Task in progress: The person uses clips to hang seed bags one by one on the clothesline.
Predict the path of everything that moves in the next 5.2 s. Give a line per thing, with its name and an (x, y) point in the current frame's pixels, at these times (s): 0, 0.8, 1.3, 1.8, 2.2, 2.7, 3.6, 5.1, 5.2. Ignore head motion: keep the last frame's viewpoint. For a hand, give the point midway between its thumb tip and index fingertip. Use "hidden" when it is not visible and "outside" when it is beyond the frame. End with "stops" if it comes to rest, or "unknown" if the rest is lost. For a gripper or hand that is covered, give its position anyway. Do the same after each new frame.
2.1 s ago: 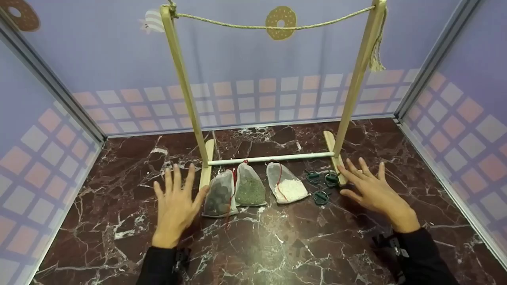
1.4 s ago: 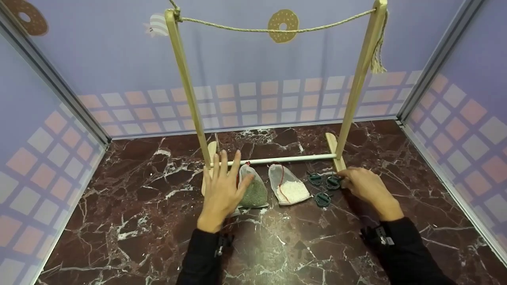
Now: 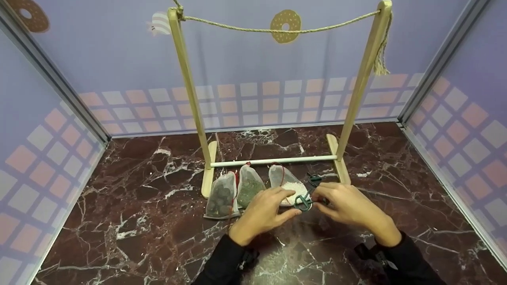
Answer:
dark green clip: (303, 202) (299, 201) (296, 200) (298, 196) (298, 196) (299, 196) (307, 185) (313, 180) (313, 180)
left hand: (295, 198) (295, 200) (294, 198) (292, 194) (293, 194) (294, 194) (283, 182) (273, 174) (274, 175)
right hand: (312, 200) (308, 202) (305, 201) (303, 192) (303, 190) (304, 191) (312, 185) (318, 181) (318, 181)

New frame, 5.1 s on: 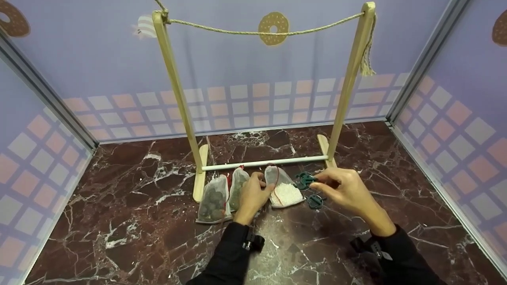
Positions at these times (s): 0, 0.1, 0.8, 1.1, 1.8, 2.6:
mesh bag of white seeds: (283, 188) (283, 189) (285, 192) (286, 193) (293, 189) (293, 141)
dark green clip: (304, 180) (304, 181) (303, 182) (305, 181) (310, 174) (338, 86)
left hand: (265, 176) (266, 177) (266, 187) (266, 187) (280, 178) (284, 129)
right hand: (310, 181) (309, 182) (309, 183) (310, 181) (317, 174) (352, 85)

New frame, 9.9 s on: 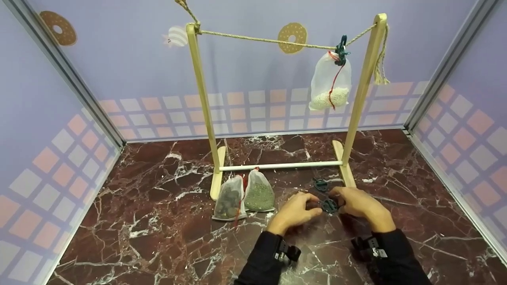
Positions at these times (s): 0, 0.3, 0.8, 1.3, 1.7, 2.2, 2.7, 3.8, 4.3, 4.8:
dark green clip: (330, 206) (327, 205) (318, 192) (310, 188) (309, 186) (308, 185) (307, 179) (309, 178) (310, 177) (312, 174)
left hand: (317, 202) (317, 202) (310, 188) (307, 185) (306, 184) (306, 182) (303, 178) (305, 177) (306, 177) (299, 172)
right hand: (332, 200) (331, 198) (323, 188) (315, 182) (313, 182) (312, 180) (315, 172) (314, 175) (315, 176) (319, 170)

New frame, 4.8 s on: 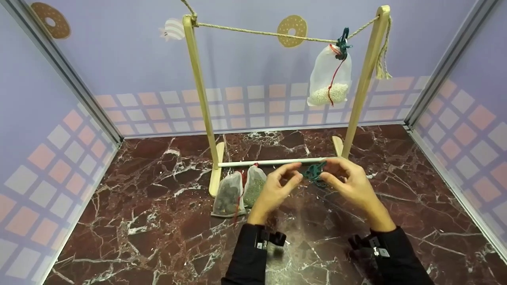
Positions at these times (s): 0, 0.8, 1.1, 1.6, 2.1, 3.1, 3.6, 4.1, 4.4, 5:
mesh bag of green seeds: (254, 186) (262, 188) (262, 188) (265, 190) (266, 191) (267, 192) (268, 193) (271, 201) (271, 195) (283, 158)
dark green clip: (312, 170) (317, 172) (317, 173) (317, 175) (317, 175) (316, 175) (315, 176) (315, 176) (316, 176) (317, 149)
left hand: (298, 168) (257, 170) (256, 173) (254, 175) (255, 177) (258, 175) (262, 176) (267, 186) (268, 180) (276, 146)
right hand: (319, 166) (320, 168) (321, 168) (318, 171) (318, 171) (317, 172) (316, 172) (316, 173) (315, 173) (320, 147)

